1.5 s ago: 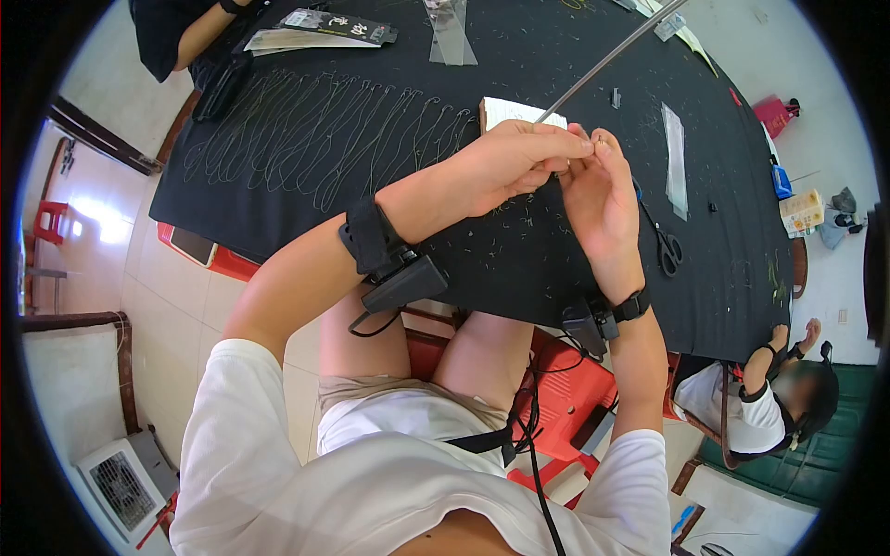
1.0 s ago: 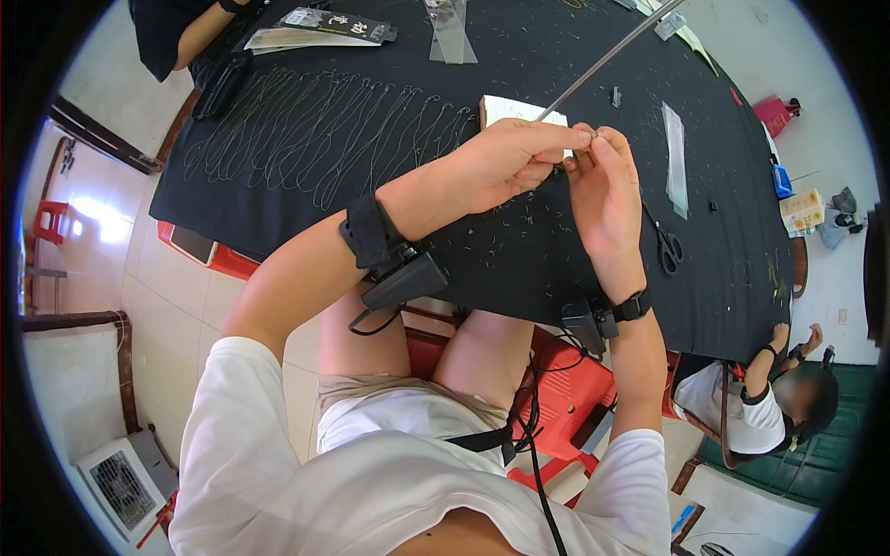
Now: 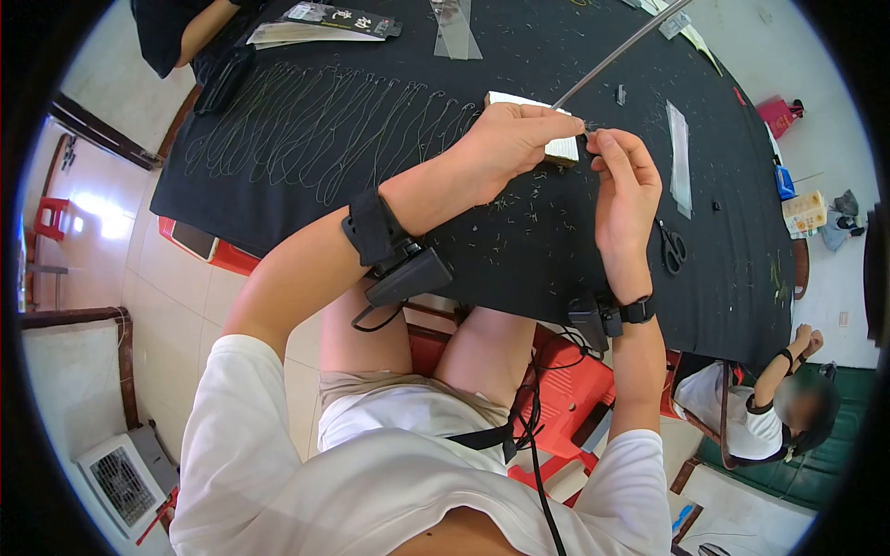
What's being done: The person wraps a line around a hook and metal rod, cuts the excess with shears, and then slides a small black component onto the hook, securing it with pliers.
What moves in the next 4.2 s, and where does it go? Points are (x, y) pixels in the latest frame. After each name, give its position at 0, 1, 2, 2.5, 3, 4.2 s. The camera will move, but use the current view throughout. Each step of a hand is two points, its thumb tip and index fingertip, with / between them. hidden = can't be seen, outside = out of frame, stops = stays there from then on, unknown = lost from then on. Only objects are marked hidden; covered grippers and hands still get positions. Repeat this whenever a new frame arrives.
left hand: (576, 124)/(580, 132) (585, 126)/(580, 130) (584, 127)/(583, 130) (588, 138)/(584, 140) (586, 139)/(583, 142) (581, 135)/(574, 141)
right hand: (606, 140)/(601, 131) (589, 147)/(585, 138) (588, 148)/(589, 138) (590, 151)/(592, 143) (591, 151)/(595, 145) (583, 159)/(590, 151)

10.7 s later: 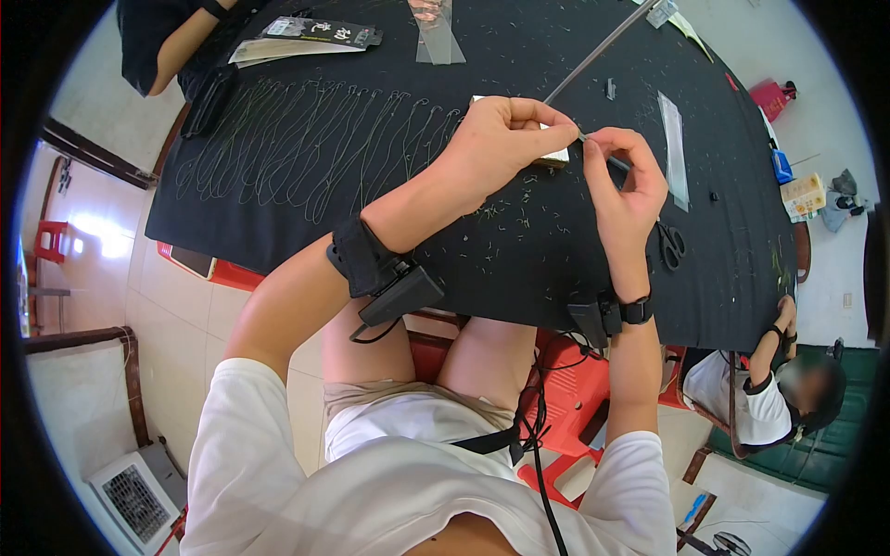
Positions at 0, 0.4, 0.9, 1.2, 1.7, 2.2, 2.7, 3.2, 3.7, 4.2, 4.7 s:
black pliers with blue-trimmed handles: (612, 161) (612, 161) (612, 161) (612, 161) (612, 161) (612, 161) (612, 161) (612, 161) (608, 168) (616, 162) (615, 136)
small fishing hook with thin line: (581, 136) (583, 138) (584, 137) (581, 138) (581, 142) (578, 137) (569, 133) (573, 142) (568, 137) (559, 124) (545, 105)
left hand: (574, 132)/(572, 132) (577, 134)/(575, 134) (577, 135)/(573, 136) (570, 133)/(568, 136) (568, 132)/(569, 141) (566, 130)/(563, 135) (563, 127)/(559, 129) (568, 137)/(566, 139) (567, 133)/(563, 136) (557, 123)/(550, 125) (540, 107)/(538, 111)
right hand: (587, 146)/(593, 141) (587, 148)/(593, 143) (587, 148)/(593, 143) (582, 153)/(592, 144) (587, 155)/(598, 153) (589, 149)/(595, 145) (637, 159)/(634, 148) (627, 185)/(626, 177) (617, 196)/(629, 188) (631, 171)/(625, 183) (624, 177)/(620, 178)

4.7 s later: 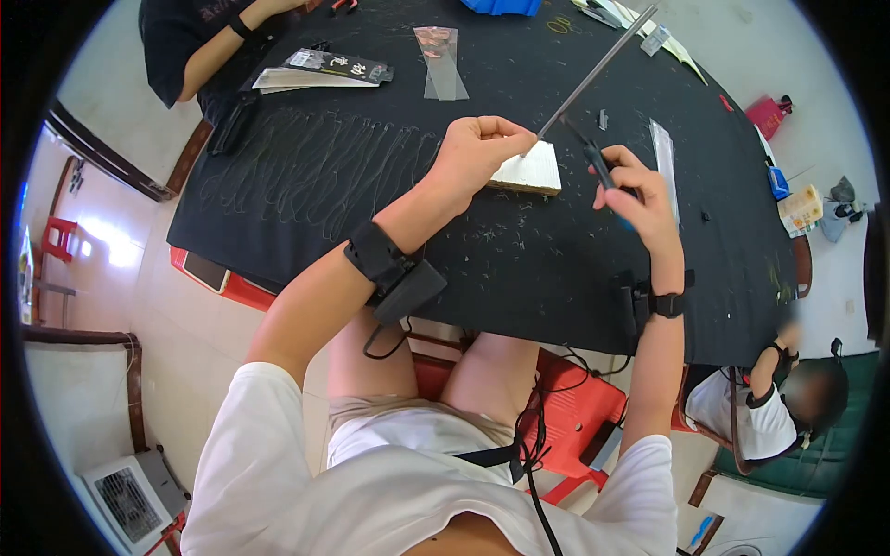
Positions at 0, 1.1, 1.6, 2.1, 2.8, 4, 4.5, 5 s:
black pliers with blue-trimmed handles: (598, 163) (574, 175) (575, 174) (583, 176) stops
right hand: (607, 198)/(605, 201) (587, 222)/(605, 215) (588, 216)/(605, 211) (599, 218)/(612, 214) stops

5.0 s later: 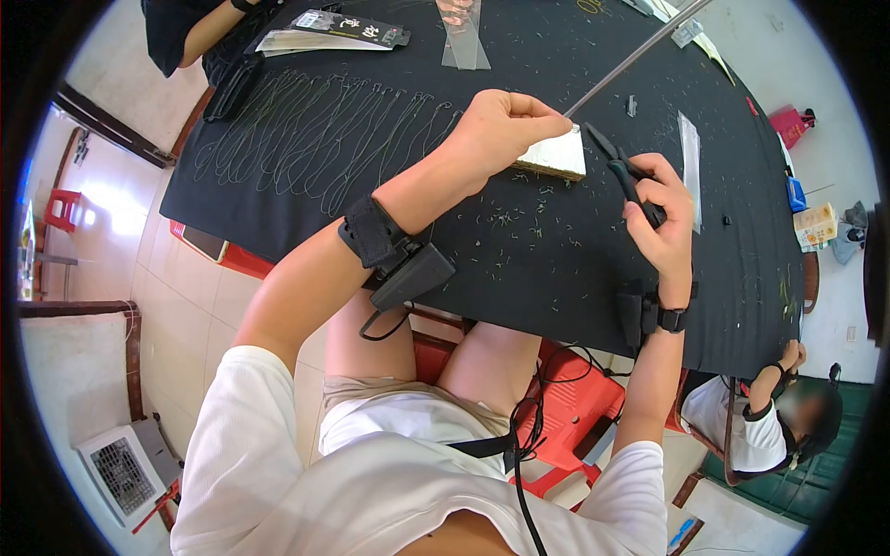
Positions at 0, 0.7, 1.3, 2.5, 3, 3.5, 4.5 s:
left hand: (569, 124)/(565, 125) (570, 125)/(563, 127) (571, 129)/(562, 130) (570, 129)/(560, 130) (573, 128)/(564, 130) (576, 128)/(569, 129) (575, 141)/(566, 138)
right hand: (631, 210)/(646, 206) (628, 215)/(643, 209) (627, 215)/(644, 207) (624, 214)/(641, 209) (630, 212)/(642, 211) (635, 212)/(637, 217) (647, 189)/(652, 197)

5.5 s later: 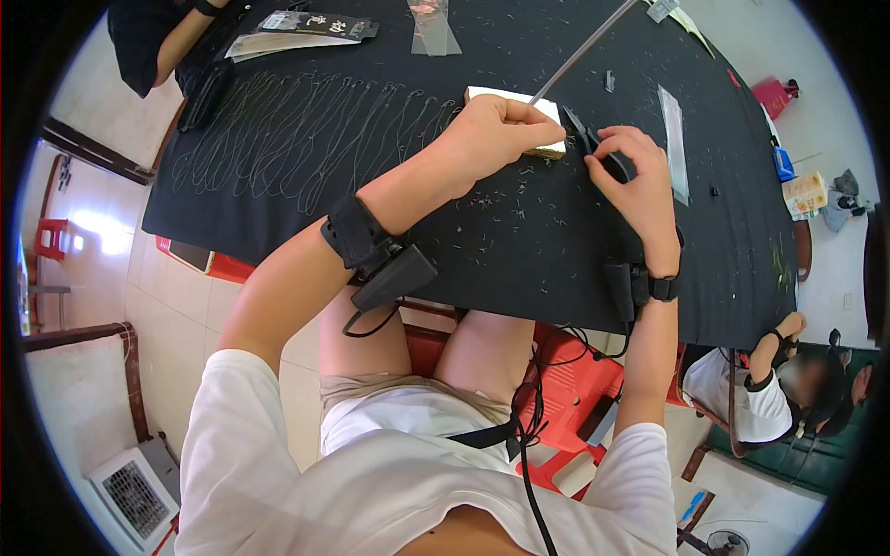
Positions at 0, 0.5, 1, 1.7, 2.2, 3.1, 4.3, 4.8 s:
black pliers with blue-trimmed handles: (594, 145) (592, 163) stops
small fishing hook with thin line: (567, 135) (572, 147) (572, 151) (571, 157) (571, 148) (573, 153) (572, 158) (571, 165)
left hand: (562, 134)/(555, 136) (564, 142)/(561, 143) (565, 144)/(562, 146) (562, 153)/(556, 154) (562, 146)/(557, 146) (565, 145)/(560, 147) (564, 156)/(559, 157) (565, 166)/(558, 166)
right hand: (595, 163)/(606, 159) (578, 167)/(592, 152) (574, 168)/(588, 160) (582, 166)/(589, 159) (582, 164)/(593, 154) (576, 167)/(587, 158) (580, 172)/(587, 165) (579, 177)/(586, 169)

